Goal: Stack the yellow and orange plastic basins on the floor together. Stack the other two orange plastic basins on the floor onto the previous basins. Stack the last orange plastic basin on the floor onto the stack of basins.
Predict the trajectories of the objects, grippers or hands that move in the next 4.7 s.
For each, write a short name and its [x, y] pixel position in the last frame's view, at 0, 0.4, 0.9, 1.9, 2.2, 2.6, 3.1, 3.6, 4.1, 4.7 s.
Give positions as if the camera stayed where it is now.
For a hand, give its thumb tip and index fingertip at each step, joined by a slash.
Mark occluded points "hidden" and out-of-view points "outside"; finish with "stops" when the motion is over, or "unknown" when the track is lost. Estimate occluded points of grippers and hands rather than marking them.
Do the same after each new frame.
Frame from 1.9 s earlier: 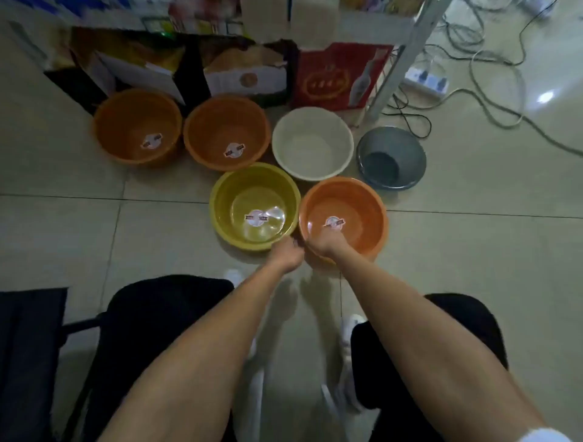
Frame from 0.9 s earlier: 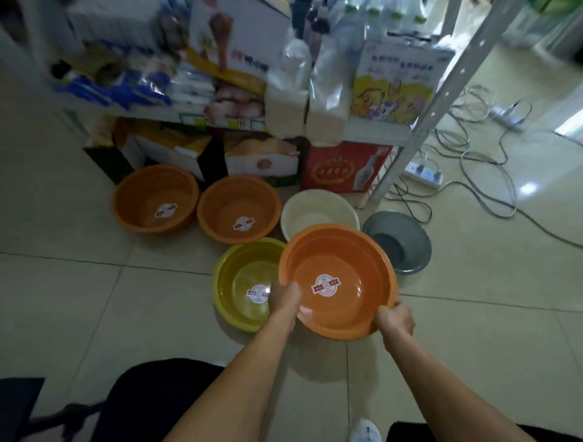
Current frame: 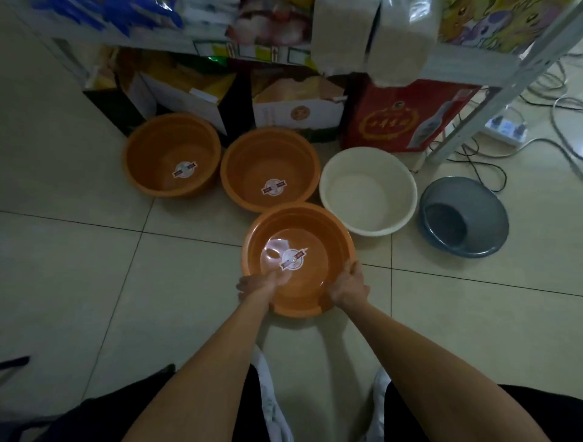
orange plastic basin: [299, 259] [305, 276] [305, 276] [305, 276] hidden hidden hidden hidden hidden hidden
orange plastic basin: [271, 169] [271, 169] [269, 161] [299, 244] [302, 251] [301, 253] [301, 251] [313, 252] [309, 257] [286, 305]
orange plastic basin: [172, 155] [172, 155] [172, 155] [172, 155] [172, 155] [172, 155] [172, 155] [176, 154] [184, 160] [304, 241]
left hand: [277, 269]/[249, 283] [254, 206]/[255, 205] [260, 193]/[249, 183] [287, 301]/[282, 286] [282, 296]/[254, 285] [280, 275]/[248, 269] [236, 215]/[213, 209] [179, 180]/[179, 183] [153, 188]/[149, 187] [242, 249]/[244, 241]
right hand: [323, 280]/[351, 260] [297, 206]/[302, 196] [289, 199]/[294, 188] [333, 314]/[334, 293] [321, 303]/[336, 280] [315, 297]/[352, 266] [343, 262]/[356, 266] [337, 306]/[362, 275] [336, 289]/[359, 266] [368, 245]/[349, 253]

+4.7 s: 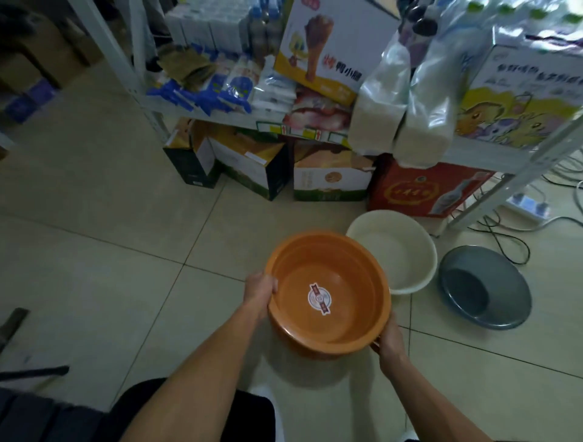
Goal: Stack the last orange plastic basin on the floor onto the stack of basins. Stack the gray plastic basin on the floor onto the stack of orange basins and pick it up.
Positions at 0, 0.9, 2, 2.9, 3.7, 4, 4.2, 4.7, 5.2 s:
orange plastic basin: [328, 292] [321, 302] [372, 250] [391, 250] [403, 255] [403, 255] [403, 255] [388, 251] [401, 248]
gray translucent plastic basin: [485, 286] [485, 286] [485, 286] [485, 286] [492, 278] [446, 222] [384, 240] [381, 256] [391, 253]
left hand: [274, 292]/[277, 286] [299, 308]/[264, 292] [328, 263]/[326, 240] [371, 274]/[349, 247] [449, 275]/[445, 272] [433, 213]/[420, 216] [371, 232]/[351, 223] [357, 262]/[334, 250] [361, 263]/[355, 257]
right hand: [385, 303]/[368, 308] [362, 322]/[362, 322] [404, 295]/[405, 296] [426, 285]/[422, 302] [497, 309]/[501, 313] [471, 266]/[467, 267] [420, 268]/[416, 269] [408, 282]/[427, 286] [417, 288]/[422, 294]

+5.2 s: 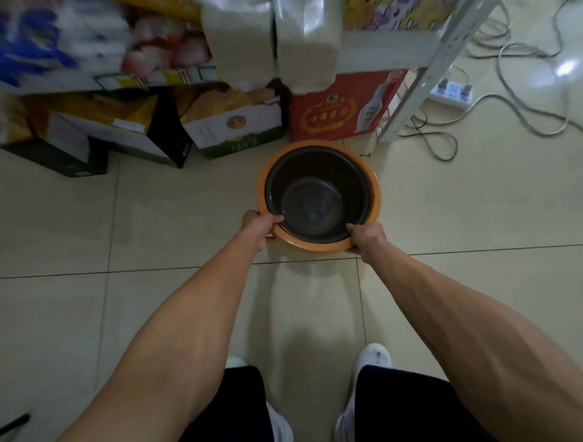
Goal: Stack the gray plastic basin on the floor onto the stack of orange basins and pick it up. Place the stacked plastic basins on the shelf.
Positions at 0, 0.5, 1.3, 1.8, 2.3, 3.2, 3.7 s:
right hand: [347, 227]/[354, 230] outside unknown

